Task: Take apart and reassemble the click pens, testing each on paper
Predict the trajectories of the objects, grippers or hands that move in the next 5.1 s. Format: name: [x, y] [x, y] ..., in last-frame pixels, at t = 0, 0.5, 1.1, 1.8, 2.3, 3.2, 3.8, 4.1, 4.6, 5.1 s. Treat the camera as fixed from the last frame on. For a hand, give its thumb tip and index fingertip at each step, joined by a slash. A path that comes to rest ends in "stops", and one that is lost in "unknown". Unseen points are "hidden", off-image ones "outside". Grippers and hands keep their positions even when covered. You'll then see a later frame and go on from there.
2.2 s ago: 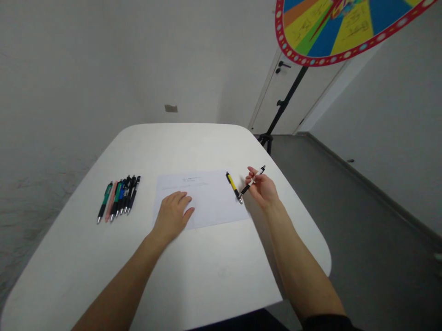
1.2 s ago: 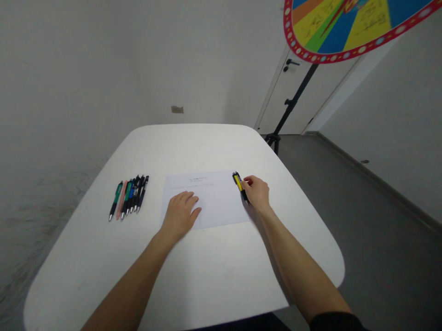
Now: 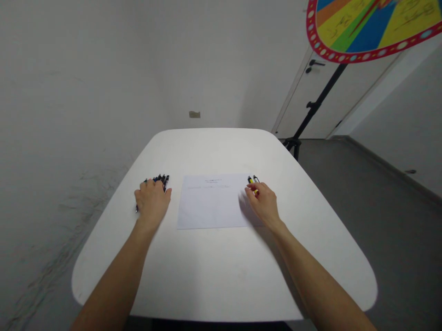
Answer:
black click pen barrel: [166, 185] [182, 182] [228, 196] [233, 197] stops
left hand: [170, 188]/[163, 188] [179, 188]/[177, 190] [213, 202]/[212, 200] [217, 205]/[215, 206] [212, 204]/[211, 214] [213, 204]/[213, 204] [214, 204]/[213, 208] [215, 206]/[215, 206] stops
right hand: [248, 188]/[246, 188] [233, 196]/[232, 196] [236, 189]/[235, 192] [228, 198]/[227, 198] [227, 200]/[226, 200] [228, 198]/[228, 198] [224, 202]/[225, 200] stops

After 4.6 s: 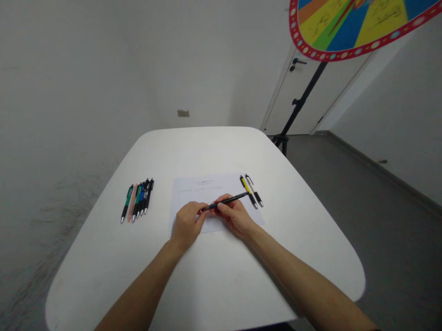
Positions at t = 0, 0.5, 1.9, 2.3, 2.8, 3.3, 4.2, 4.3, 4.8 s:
small silver pen tip cone: [207, 209] [206, 209] [204, 208] [200, 205] [207, 207] [207, 208] [210, 211] [210, 211] [187, 203]
left hand: [208, 210]/[208, 208] [208, 210]/[208, 209] [202, 209]/[203, 210] [201, 207]/[200, 206] [206, 209]/[204, 207] [207, 210]/[205, 207] [210, 212]/[213, 211] [210, 211]/[212, 210] [187, 205]/[190, 203]
right hand: [218, 204]/[219, 202] [218, 204]/[219, 202] [222, 201]/[224, 199] [225, 197]/[227, 196] [222, 196]/[223, 198] [217, 207]/[221, 204] [212, 211]/[214, 210] [212, 211]/[214, 210] [217, 205]/[220, 205]

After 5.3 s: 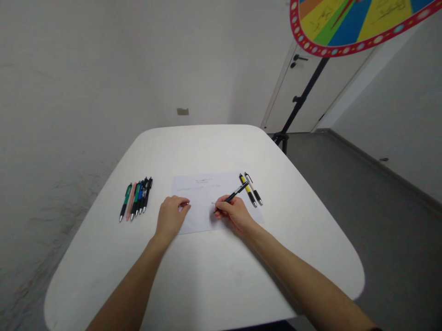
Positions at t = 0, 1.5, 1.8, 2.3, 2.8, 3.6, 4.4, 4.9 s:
thin pen ink refill: hidden hidden hidden hidden hidden hidden [207, 204] [195, 196]
left hand: [188, 205]/[189, 203] [194, 205]/[194, 209] [193, 207]/[192, 210] [191, 207]/[190, 199] [190, 205]/[191, 203] [190, 206]/[194, 197] [198, 206]/[199, 207] [185, 202]/[184, 206]
right hand: [214, 204]/[218, 204] [213, 206]/[216, 206] [214, 206]/[217, 206] [214, 205]/[218, 205] [213, 205]/[217, 206] [216, 202]/[220, 202] [220, 201]/[220, 198] [223, 196]/[225, 194]

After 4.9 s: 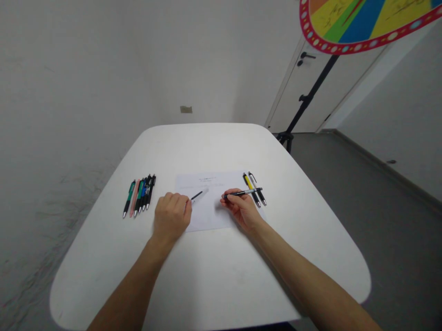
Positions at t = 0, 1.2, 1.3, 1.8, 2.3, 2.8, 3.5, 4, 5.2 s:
black click pen barrel: [242, 193] [229, 197] [227, 199] [226, 199] [224, 201] [225, 200] [224, 193] [213, 197] [210, 198]
left hand: [188, 200]/[187, 205] [211, 213]/[210, 209] [212, 214]/[213, 211] [208, 210]/[210, 211] [209, 211]/[208, 209] [209, 210]/[208, 211] [182, 206]/[189, 197] [187, 205]/[190, 202] [191, 203]/[191, 205]
right hand: [227, 196]/[228, 193] [219, 201]/[220, 201] [217, 204]/[219, 202] [221, 199]/[220, 200] [219, 201]/[218, 201] [215, 207]/[215, 202] [219, 201]/[214, 194] [213, 205]/[211, 192] [213, 216]/[206, 206]

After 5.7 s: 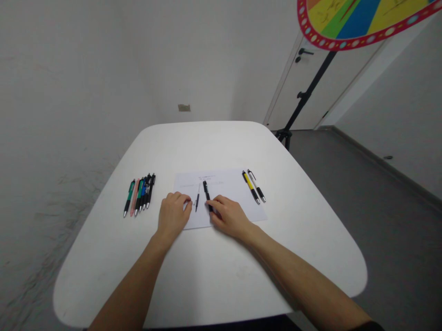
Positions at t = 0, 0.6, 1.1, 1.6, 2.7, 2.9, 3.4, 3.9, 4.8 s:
black click pen barrel: [208, 196] [208, 196] [208, 196] [208, 196] [217, 194] [219, 194] [219, 190] [229, 186] [231, 183]
thin pen ink refill: [198, 198] [198, 198] [198, 198] [198, 198] [198, 198] [198, 198] [198, 198] [198, 198] [215, 200]
left hand: [190, 201]/[190, 202] [183, 203]/[188, 197] [182, 201]/[187, 198] [181, 201]/[186, 197] [182, 201]/[186, 198] [182, 201]/[187, 198] [183, 200]/[187, 198] [202, 205]/[196, 197] [204, 206]/[205, 207]
right hand: [213, 213]/[205, 204] [218, 207]/[210, 202] [219, 205]/[211, 201] [219, 205]/[211, 202] [214, 209]/[215, 209] [217, 207]/[218, 207] [221, 200]/[219, 195] [225, 193]/[226, 182] [229, 190]/[230, 181]

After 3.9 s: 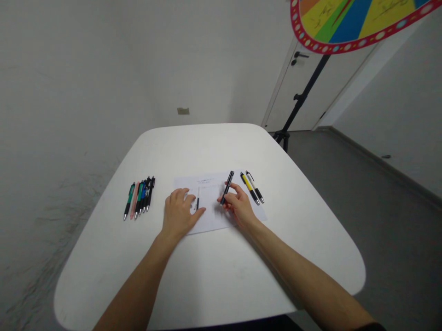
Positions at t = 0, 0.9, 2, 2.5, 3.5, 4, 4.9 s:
black click pen barrel: [227, 188] [230, 185] [237, 186] [237, 186] [239, 186] [230, 193] [235, 190]
thin pen ink refill: [198, 200] [211, 202] [210, 203] [211, 200] [210, 199] [212, 200] [220, 193]
left hand: [201, 207]/[195, 200] [204, 208]/[204, 209] [204, 205]/[204, 207] [202, 204]/[203, 205] [201, 203]/[201, 204] [209, 208]/[204, 196] [202, 205]/[203, 207]
right hand: [223, 194]/[225, 184] [227, 192]/[228, 183] [231, 188]/[235, 185] [230, 188]/[234, 185] [230, 189]/[235, 186] [223, 195]/[227, 193] [228, 190]/[231, 190]

